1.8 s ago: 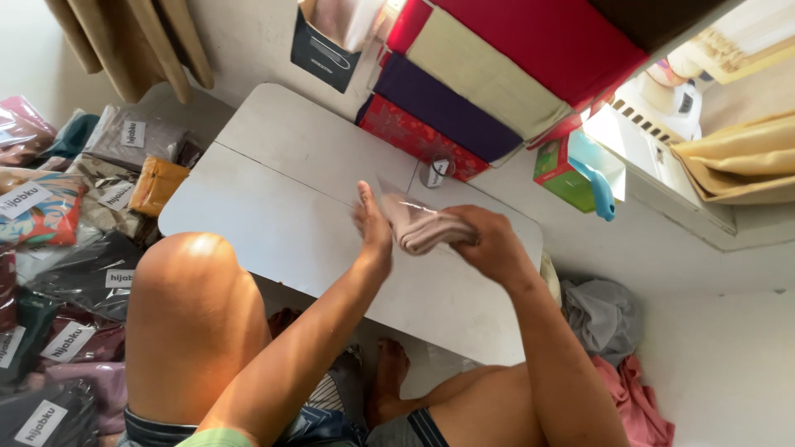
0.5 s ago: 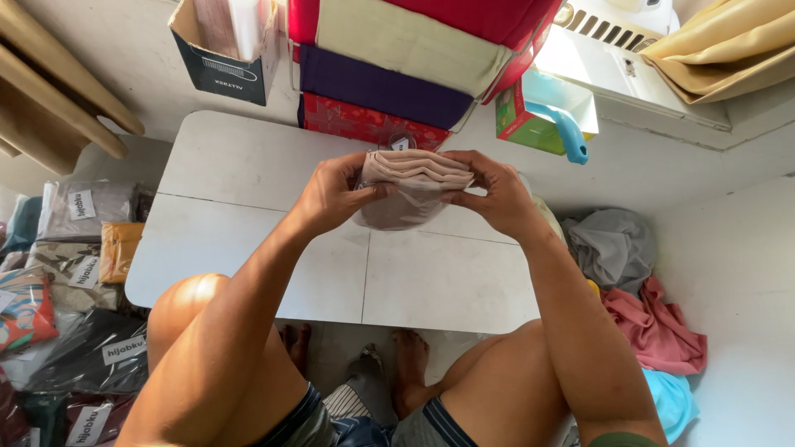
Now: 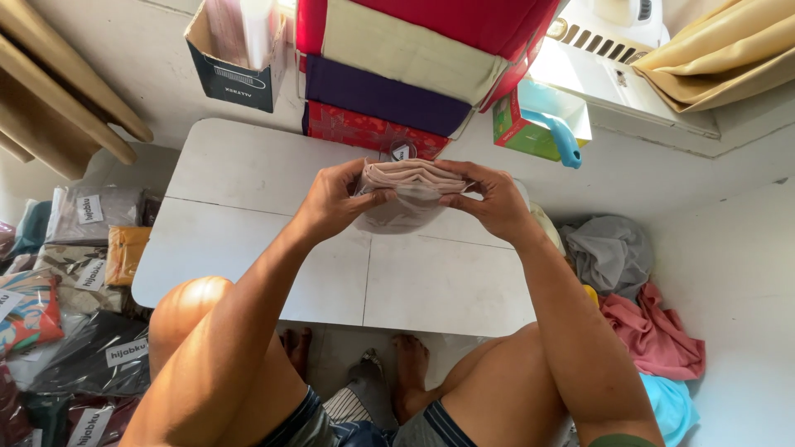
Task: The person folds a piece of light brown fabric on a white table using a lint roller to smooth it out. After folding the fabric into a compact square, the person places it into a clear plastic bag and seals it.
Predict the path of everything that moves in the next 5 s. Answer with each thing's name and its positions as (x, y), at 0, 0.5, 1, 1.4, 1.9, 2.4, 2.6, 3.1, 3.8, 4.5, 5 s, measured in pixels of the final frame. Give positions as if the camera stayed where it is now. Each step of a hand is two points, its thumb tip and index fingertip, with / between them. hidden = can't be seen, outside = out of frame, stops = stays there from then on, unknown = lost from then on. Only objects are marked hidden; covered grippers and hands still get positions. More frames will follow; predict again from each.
folded light brown fabric: (407, 191) (392, 211) (383, 210) (394, 198) (390, 197) (360, 241) (361, 246) (352, 234) (352, 234) (352, 234) (346, 244)
clear plastic bag: (405, 201) (396, 202) (396, 176) (406, 170) (397, 168) (380, 212) (377, 233) (371, 233) (371, 233) (380, 234) (374, 242)
white hijabku label card: hidden hidden hidden hidden hidden hidden hidden hidden hidden (436, 150) (417, 204)
left hand: (395, 198)/(388, 175) (391, 184)/(390, 179) (361, 192)/(336, 109) (382, 213)/(380, 187) (385, 208)/(383, 170) (376, 186)/(346, 138) (376, 195)/(355, 149) (388, 259)/(382, 217) (389, 258)/(382, 217) (361, 236)/(358, 207) (358, 225)/(352, 201)
right hand: (437, 202)/(437, 163) (419, 217)/(427, 156) (404, 216)/(399, 193) (416, 207)/(416, 190) (415, 205)/(414, 178) (407, 214)/(402, 205) (409, 241)/(427, 263) (427, 169)/(423, 159) (401, 158)/(397, 146) (443, 150)/(441, 147) (423, 203)/(418, 199)

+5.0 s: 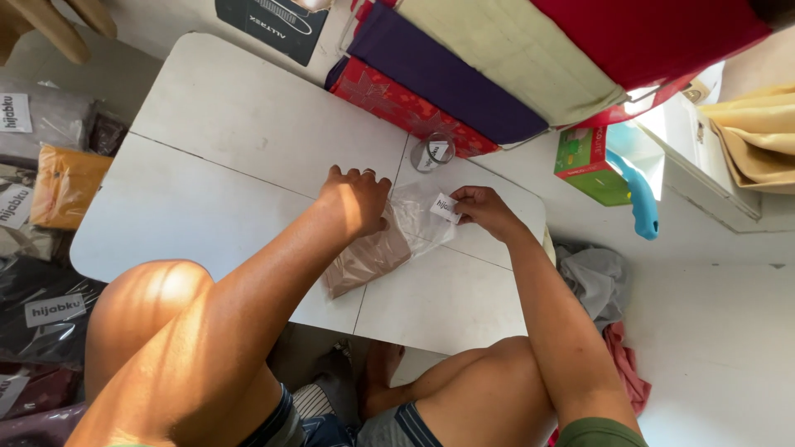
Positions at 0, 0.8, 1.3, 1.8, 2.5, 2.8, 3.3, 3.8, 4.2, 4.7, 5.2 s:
folded light brown fabric: (368, 253) (362, 252) (365, 253) (399, 217) (463, 285) (459, 294) (450, 293) (465, 277) (479, 278) (451, 273) (449, 264)
clear plastic bag: (388, 240) (382, 245) (380, 248) (415, 210) (480, 247) (470, 254) (459, 258) (486, 233) (483, 222) (452, 241) (452, 239)
white hijabku label card: (446, 207) (424, 222) (418, 228) (443, 205) (488, 254) (477, 261) (457, 274) (461, 261) (454, 276) (430, 286) (428, 272)
left hand: (379, 224)/(376, 190) (374, 223)/(369, 194) (363, 226)/(354, 201) (412, 196)/(395, 179) (466, 242)/(455, 231) (478, 255)/(456, 245) (469, 260)/(453, 245) (451, 270)/(446, 235) (464, 250)/(468, 229) (438, 236)/(440, 227) (426, 231)/(429, 205)
right hand: (454, 209)/(448, 201) (430, 229)/(431, 217) (422, 233)/(418, 220) (443, 226)/(447, 209) (492, 274)/(509, 265) (479, 277)/(492, 262) (467, 272)/(483, 272) (603, 268)/(654, 169) (499, 258)/(507, 238) (485, 243)/(474, 231) (487, 243)/(482, 228)

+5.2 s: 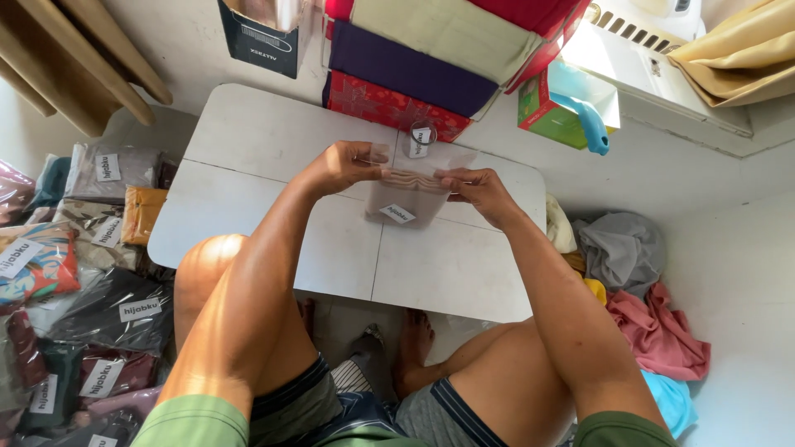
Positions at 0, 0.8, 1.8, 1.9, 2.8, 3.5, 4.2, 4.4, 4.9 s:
folded light brown fabric: (407, 197) (415, 196) (411, 197) (409, 192) (389, 202) (387, 202) (387, 202) (389, 204) (387, 144)
clear plastic bag: (412, 184) (423, 177) (411, 197) (409, 192) (389, 202) (387, 202) (387, 202) (389, 204) (387, 144)
white hijabku label card: (397, 214) (401, 212) (397, 217) (393, 212) (384, 216) (387, 219) (387, 219) (388, 219) (379, 174)
left hand: (384, 174)/(386, 157) (390, 156)/(391, 161) (391, 198)/(386, 151) (396, 188)/(389, 168) (381, 183)/(353, 160) (386, 202)/(392, 169) (386, 202)/(391, 170) (386, 204)/(388, 169) (377, 136)/(345, 106)
right hand: (442, 181)/(438, 173) (466, 167)/(459, 174) (436, 208)/(440, 183) (432, 200)/(435, 184) (418, 189)/(435, 176) (394, 192)/(399, 168) unknown

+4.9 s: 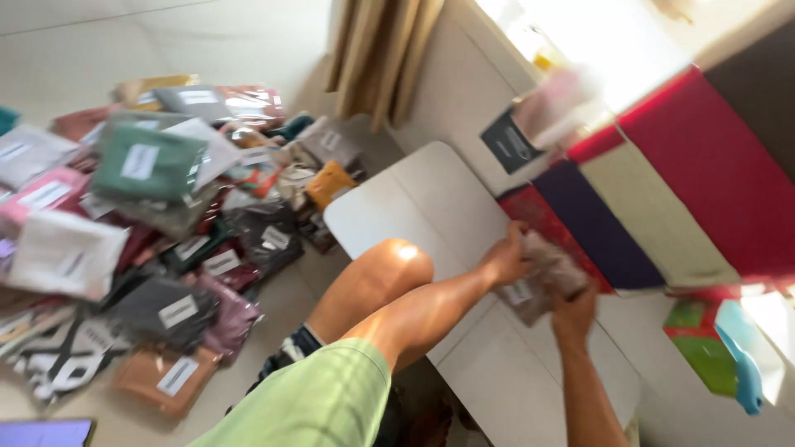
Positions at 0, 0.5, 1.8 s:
folded light brown fabric: (538, 276) (458, 212) hidden
clear plastic bag: (538, 276) (461, 211) hidden
white hijabku label card: (517, 293) (426, 250) hidden
left hand: (532, 265)/(522, 227) (422, 220)/(413, 194) (395, 256)/(406, 237)
right hand: (547, 280)/(578, 276) (569, 269)/(599, 223) (507, 415)/(514, 394)

